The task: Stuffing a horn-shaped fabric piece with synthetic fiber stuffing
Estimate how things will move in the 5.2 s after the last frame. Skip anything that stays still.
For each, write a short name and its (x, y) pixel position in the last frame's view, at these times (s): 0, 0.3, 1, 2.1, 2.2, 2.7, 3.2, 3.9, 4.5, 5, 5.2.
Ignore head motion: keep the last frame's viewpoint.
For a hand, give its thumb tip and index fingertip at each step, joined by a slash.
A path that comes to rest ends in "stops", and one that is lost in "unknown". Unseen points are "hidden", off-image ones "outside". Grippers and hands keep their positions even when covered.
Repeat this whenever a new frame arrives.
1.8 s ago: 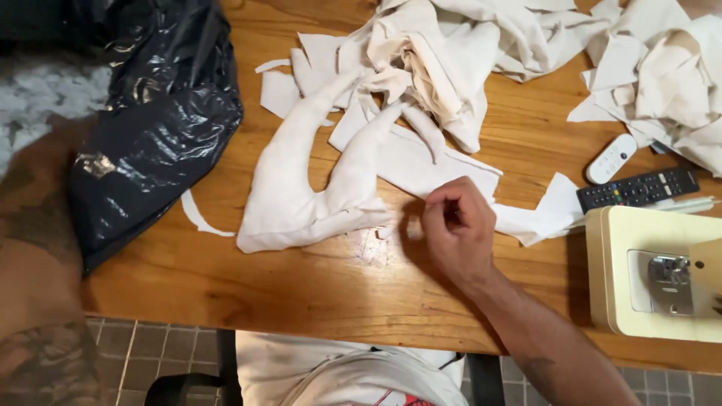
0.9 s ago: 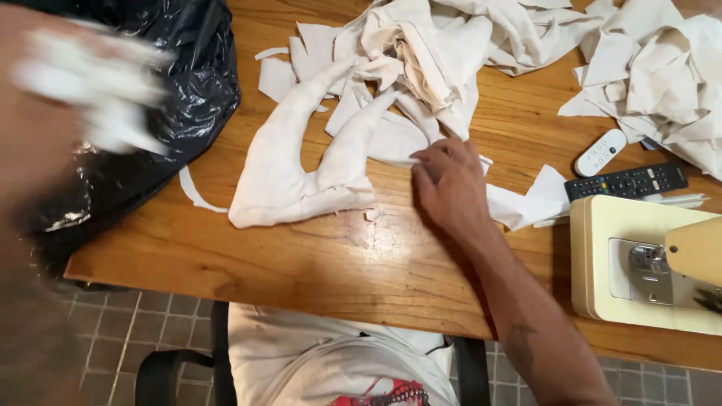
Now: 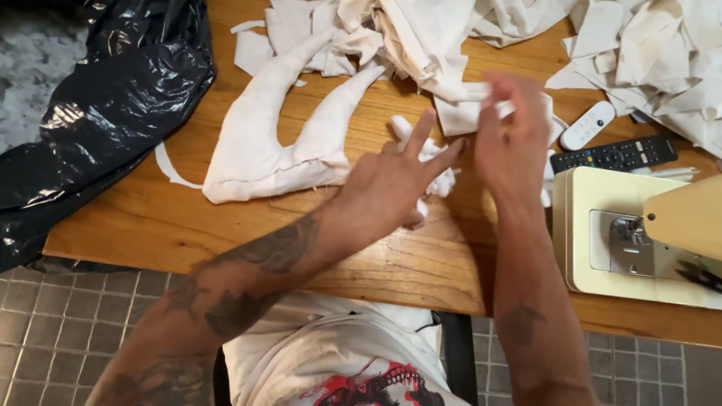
two-pronged white fabric horn: (284, 160) (284, 160) (274, 145) (274, 145) (277, 143) (266, 142) (278, 146) (289, 129) (296, 127) (300, 127) (305, 124)
handful of white fiber stuffing: (434, 175) (400, 179) (378, 193) (386, 190) (388, 191) (391, 186) (405, 179) (285, 182) (393, 221) stops
left hand: (417, 222)/(458, 141) (373, 176)/(391, 143) (369, 169)/(311, 172) (332, 178)/(300, 187) (320, 178)/(299, 186) (289, 168)/(279, 173) (257, 134)/(263, 136) (284, 184)/(283, 175) (308, 191)/(304, 188) (295, 171)/(293, 171) (300, 175)/(295, 173)
right hand: (493, 104)/(481, 86) (398, 203)/(402, 148) (374, 198)/(374, 169) (418, 209)/(396, 176) (414, 202)/(400, 180) (412, 193)/(403, 173) (439, 153)/(433, 132) (336, 172)/(322, 153) (338, 164)/(328, 160) (331, 170)/(314, 167) (336, 169)/(322, 173)

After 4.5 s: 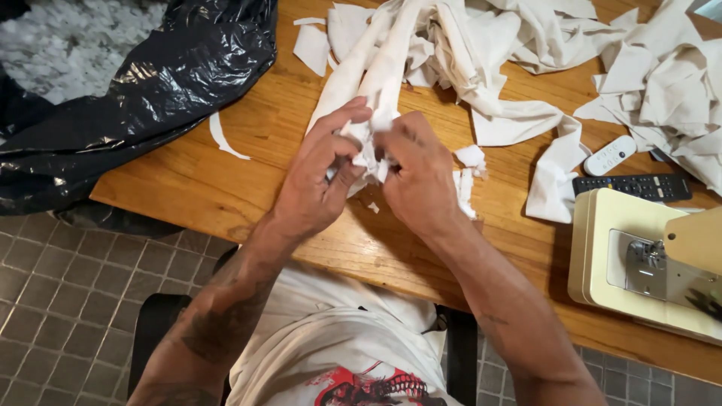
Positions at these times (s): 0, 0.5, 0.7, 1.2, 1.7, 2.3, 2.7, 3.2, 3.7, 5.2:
two-pronged white fabric horn: (367, 101) (365, 105) (370, 103) (370, 109) (377, 108) (375, 110) (373, 111) (367, 111) (359, 107) (359, 114)
left hand: (366, 161)/(359, 161) (353, 145)/(347, 148) (357, 149)/(349, 149) (363, 161)/(362, 160) (361, 149)/(359, 152) (364, 152)/(358, 155) (356, 150)/(352, 154) (341, 149)/(345, 153) (343, 147)/(345, 156) (352, 158)/(350, 160)
right hand: (386, 148)/(379, 142) (377, 155)/(364, 148) (382, 154)/(369, 155) (408, 124)/(399, 71) (388, 164)/(378, 137) (379, 153)/(371, 140) (382, 147)/(372, 146) (365, 143)/(366, 134) (373, 124)/(368, 99) (374, 129)/(380, 105)

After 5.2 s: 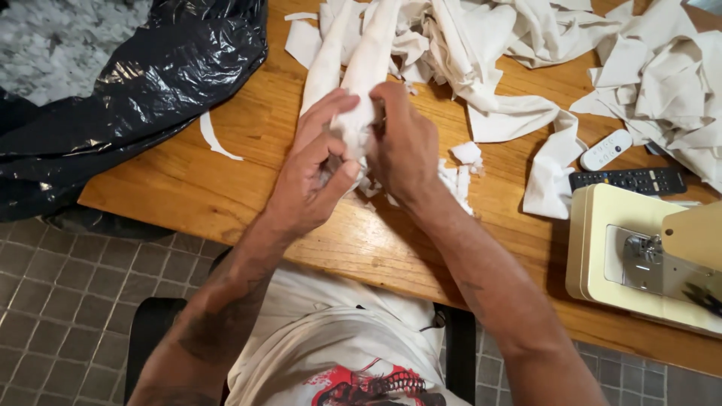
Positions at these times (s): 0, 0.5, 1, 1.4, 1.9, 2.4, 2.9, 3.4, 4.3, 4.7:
two-pronged white fabric horn: (358, 113) (346, 122) (326, 127) (313, 126) (321, 130) (337, 132) (348, 133) (343, 133) (338, 134) (338, 138)
handful of white fiber stuffing: (455, 183) (455, 183) (455, 183) (394, 178) (378, 172) (366, 121) (453, 186) stops
left hand: (352, 159)/(349, 160) (328, 68)/(354, 64) (295, 64)/(345, 84) (277, 59)/(329, 64) (332, 107)/(331, 51) (353, 103)/(347, 60) (354, 96)/(353, 84) (340, 80)/(352, 83) (334, 94)/(341, 97) (346, 98)/(350, 97)
right hand: (372, 127)/(379, 103) (369, 136)/(371, 132) (362, 150)/(368, 130) (388, 202)/(394, 162) (387, 177)/(384, 171) (367, 155)/(363, 143) (360, 158)/(366, 143) (353, 130)/(360, 129) (328, 188)/(352, 171) (352, 155)/(349, 146)

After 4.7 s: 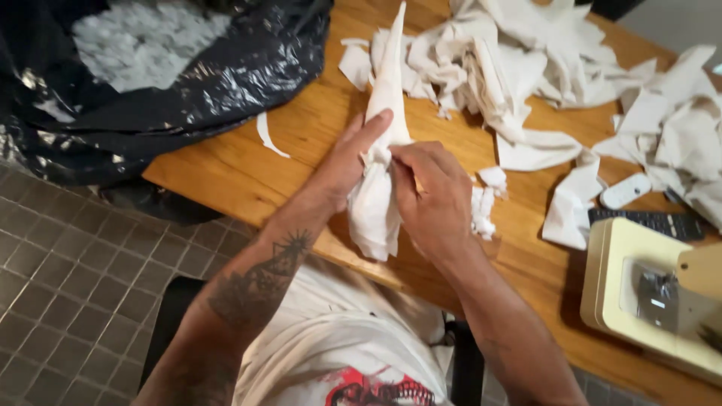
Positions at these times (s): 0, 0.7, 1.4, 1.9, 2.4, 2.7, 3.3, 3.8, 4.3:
two-pronged white fabric horn: (381, 147) (385, 140) (374, 130) (371, 143) stops
left hand: (394, 112)/(393, 114) (409, 120)/(400, 111) (382, 163)/(381, 154) (391, 171)/(374, 166) (384, 181)/(377, 177) (380, 175)/(374, 172) (379, 173)/(369, 172) (408, 223)/(368, 191) (382, 192)/(376, 181)
right hand: (392, 162)/(391, 154) (396, 154)/(411, 129) (386, 175)/(406, 150) (385, 177)/(386, 140) (386, 177)/(380, 146) (389, 173)/(379, 149) (382, 189)/(373, 149) (368, 193)/(375, 147) (383, 190)/(376, 149)

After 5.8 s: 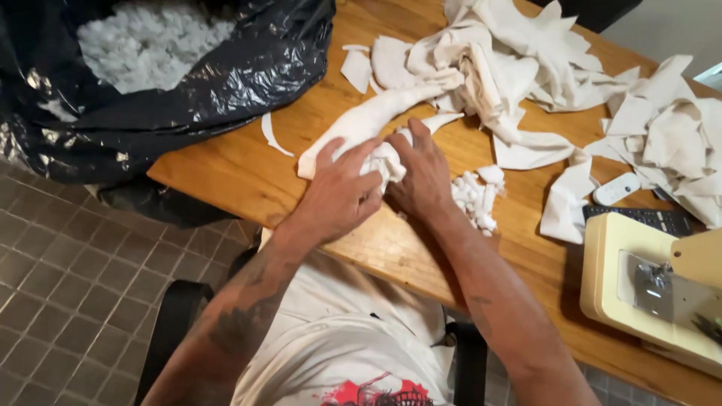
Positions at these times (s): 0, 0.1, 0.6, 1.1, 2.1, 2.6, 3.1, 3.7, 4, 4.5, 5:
two-pronged white fabric horn: (372, 138) (367, 132) (374, 140) (375, 138) (370, 131) (370, 136) (368, 140) (369, 144) (367, 143) (351, 154) (349, 152)
handful of white fiber stuffing: (475, 200) (475, 200) (475, 200) (447, 183) (393, 171) (388, 187) (381, 165) (383, 171) (384, 166) (369, 189) (368, 181)
left hand: (383, 185)/(374, 183) (382, 188)/(374, 186) (377, 180)/(369, 177) (380, 179)/(371, 176) (376, 173)/(367, 171) (373, 177)/(367, 173) (380, 204)/(368, 200) (381, 203)/(375, 198) (380, 203)/(372, 198) (367, 204)/(355, 197) (372, 204)/(358, 196)
right hand: (383, 166)/(386, 135) (381, 158)/(389, 138) (415, 186)/(427, 129) (425, 190)/(448, 179) (385, 167)/(391, 160) (383, 188)/(374, 172) (383, 173)/(384, 142) (373, 179)/(382, 152) (383, 174)/(384, 152) (353, 201)/(362, 171) (348, 195)/(362, 164)

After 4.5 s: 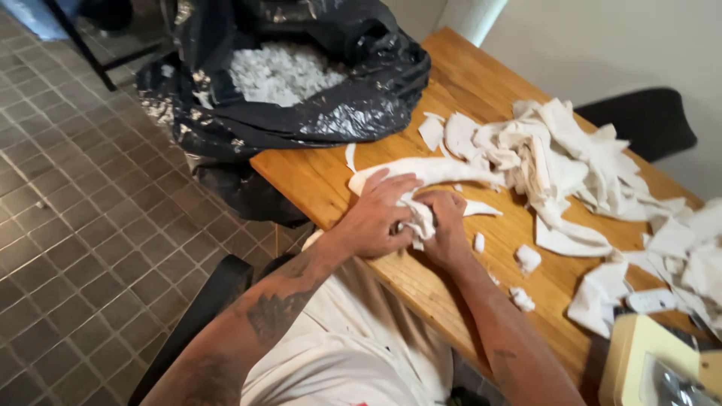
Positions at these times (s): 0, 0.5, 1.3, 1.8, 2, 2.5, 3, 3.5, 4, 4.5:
handful of white fiber stuffing: (420, 223) (418, 219) (429, 237) (425, 227) (433, 230) (442, 230) (440, 228) (421, 221) stops
left hand: (416, 233)/(407, 224) (420, 234)/(410, 225) (416, 227)/(411, 222) (421, 220)/(411, 218) (421, 221)/(412, 217) (424, 223)/(417, 217) (424, 222)/(414, 220) (421, 219)/(410, 220) (424, 223)/(416, 220) (421, 209)/(410, 214)
right hand: (403, 229)/(418, 207) (398, 225)/(418, 203) (436, 279)/(481, 237) (425, 229)/(436, 223) (436, 235)/(442, 224) (442, 237)/(457, 233) (440, 240)/(448, 232) (419, 232)/(419, 225) (425, 215)/(445, 204) (422, 230)/(418, 214)

